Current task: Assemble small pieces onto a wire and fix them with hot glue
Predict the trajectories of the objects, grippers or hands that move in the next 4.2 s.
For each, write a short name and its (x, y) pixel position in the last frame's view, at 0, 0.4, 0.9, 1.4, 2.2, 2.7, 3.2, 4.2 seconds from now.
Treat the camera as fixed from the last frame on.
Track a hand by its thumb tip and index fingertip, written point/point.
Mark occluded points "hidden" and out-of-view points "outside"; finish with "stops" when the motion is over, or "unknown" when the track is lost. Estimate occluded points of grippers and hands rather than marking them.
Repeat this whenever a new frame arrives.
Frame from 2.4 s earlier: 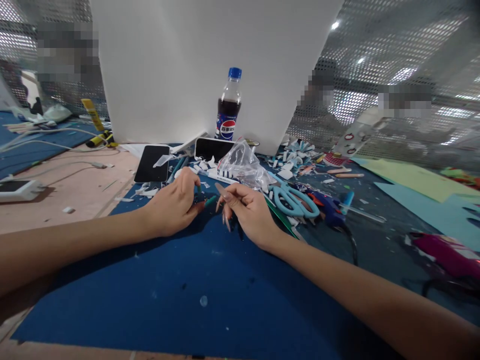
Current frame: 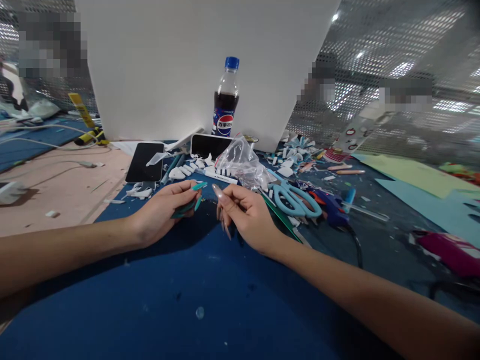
left hand: (201, 190)/(198, 200) (204, 193)/(195, 203) (204, 193)/(195, 204) (205, 192)/(196, 205) (203, 193)/(197, 204) (205, 192)/(197, 205) (207, 194)/(200, 209) (180, 184)/(174, 200)
right hand: (218, 195)/(222, 214) (216, 206)/(220, 223) (218, 203)/(224, 222) (218, 203)/(223, 223) (218, 205)/(221, 222) (215, 206)/(222, 223) (210, 211)/(218, 229) (219, 192)/(221, 217)

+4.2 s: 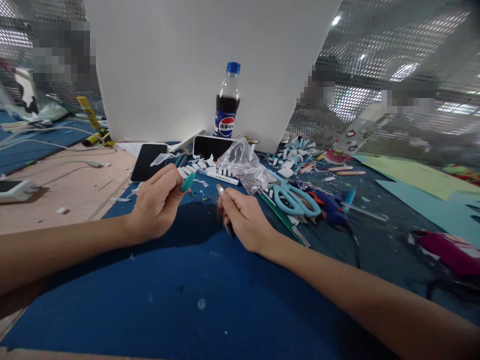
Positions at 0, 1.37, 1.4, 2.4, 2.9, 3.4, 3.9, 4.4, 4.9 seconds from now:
thin wire with tiny beads: (210, 199) (217, 204) stops
left hand: (184, 182)/(178, 197) (194, 182)/(190, 179) (193, 181)/(190, 179) (191, 181)/(191, 181) (199, 188)/(194, 186) (205, 188)/(195, 193) (205, 190)/(195, 188) (201, 183)/(195, 183) (197, 191)/(197, 197)

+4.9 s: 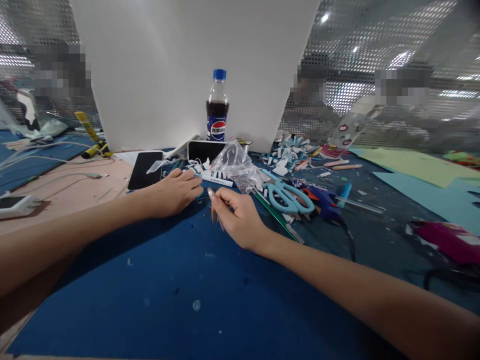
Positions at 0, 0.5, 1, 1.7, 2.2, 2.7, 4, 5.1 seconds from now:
left hand: (192, 195)/(192, 200) (190, 195)/(191, 201) (199, 187)/(193, 194) (203, 196)/(201, 205) (202, 197)/(203, 204) (203, 195)/(200, 206) (203, 196)/(200, 207) (201, 192)/(194, 209)
right hand: (210, 195)/(216, 218) (210, 197)/(216, 220) (215, 193)/(220, 217) (218, 198)/(219, 219) (218, 200)/(219, 219) (218, 198)/(219, 219) (217, 199)/(220, 219) (211, 205)/(220, 226)

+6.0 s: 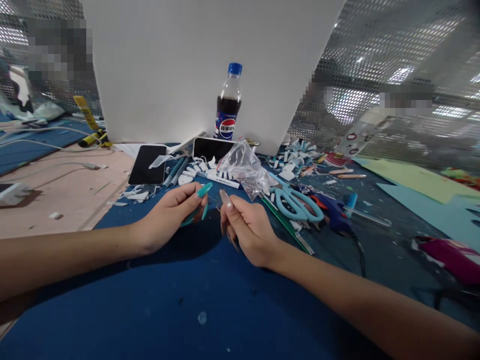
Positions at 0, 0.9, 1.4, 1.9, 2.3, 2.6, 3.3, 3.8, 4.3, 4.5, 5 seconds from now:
thin wire with tiny beads: (217, 209) (226, 217) (224, 216) (217, 214) stops
left hand: (206, 192)/(202, 207) (209, 215)/(206, 230) (211, 204)/(202, 220) (198, 191)/(194, 205) (199, 198)/(190, 200) (200, 199)/(194, 199) (198, 193)/(203, 197) (202, 193)/(200, 195) (198, 193)/(195, 187) (203, 200)/(197, 189) (198, 193)/(195, 187)
right hand: (226, 202)/(227, 228) (267, 182)/(239, 206) (242, 187)/(226, 211) (225, 197)/(226, 220) (228, 195)/(231, 221) stops

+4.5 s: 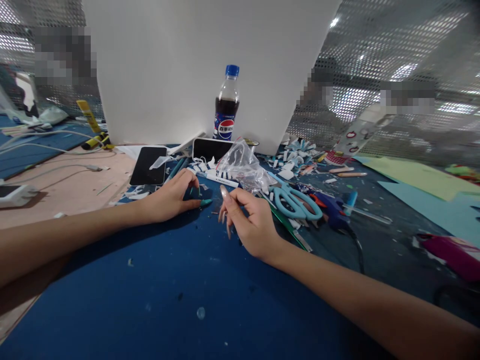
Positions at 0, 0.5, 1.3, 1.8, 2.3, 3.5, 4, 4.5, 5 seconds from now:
left hand: (203, 199)/(197, 189) (198, 192)/(195, 187) (199, 202)/(196, 203) (193, 203)/(195, 205) (193, 201)/(193, 203) (202, 189)/(196, 204) (208, 203)/(202, 217) (209, 201)/(201, 215) (211, 205)/(207, 215)
right hand: (225, 196)/(227, 220) (224, 196)/(228, 222) (226, 193)/(231, 219) (242, 181)/(241, 205) (243, 182)/(241, 204) (241, 181)/(238, 202) (227, 209)/(226, 226) (224, 209)/(223, 228) (220, 210)/(220, 226)

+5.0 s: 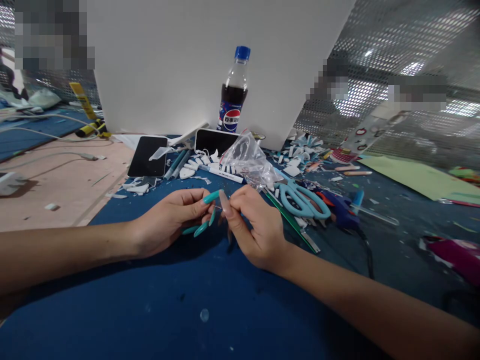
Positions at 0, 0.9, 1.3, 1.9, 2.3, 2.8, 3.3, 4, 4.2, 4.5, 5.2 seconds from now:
thin wire with tiny beads: (219, 208) (220, 209) (217, 211) (210, 201) (208, 197) (208, 197) (209, 198) (207, 200) (207, 202) (221, 205) (208, 206)
left hand: (216, 201)/(212, 212) (217, 202)/(210, 214) (219, 205)/(217, 215) (193, 185)/(185, 198) (191, 182)/(182, 195) (191, 179)/(183, 192) (188, 176)/(181, 189) (194, 192)/(191, 204) (195, 191)/(192, 203) (195, 190)/(191, 199) (198, 193)/(193, 201)
right hand: (227, 207)/(227, 224) (228, 207)/(228, 225) (224, 208)/(229, 226) (223, 199)/(233, 226) (221, 203)/(231, 225) (223, 199)/(230, 223) (227, 196)/(235, 219) (219, 211)/(208, 202) (215, 211)/(217, 217) (254, 182)/(220, 195) (218, 198)/(214, 218)

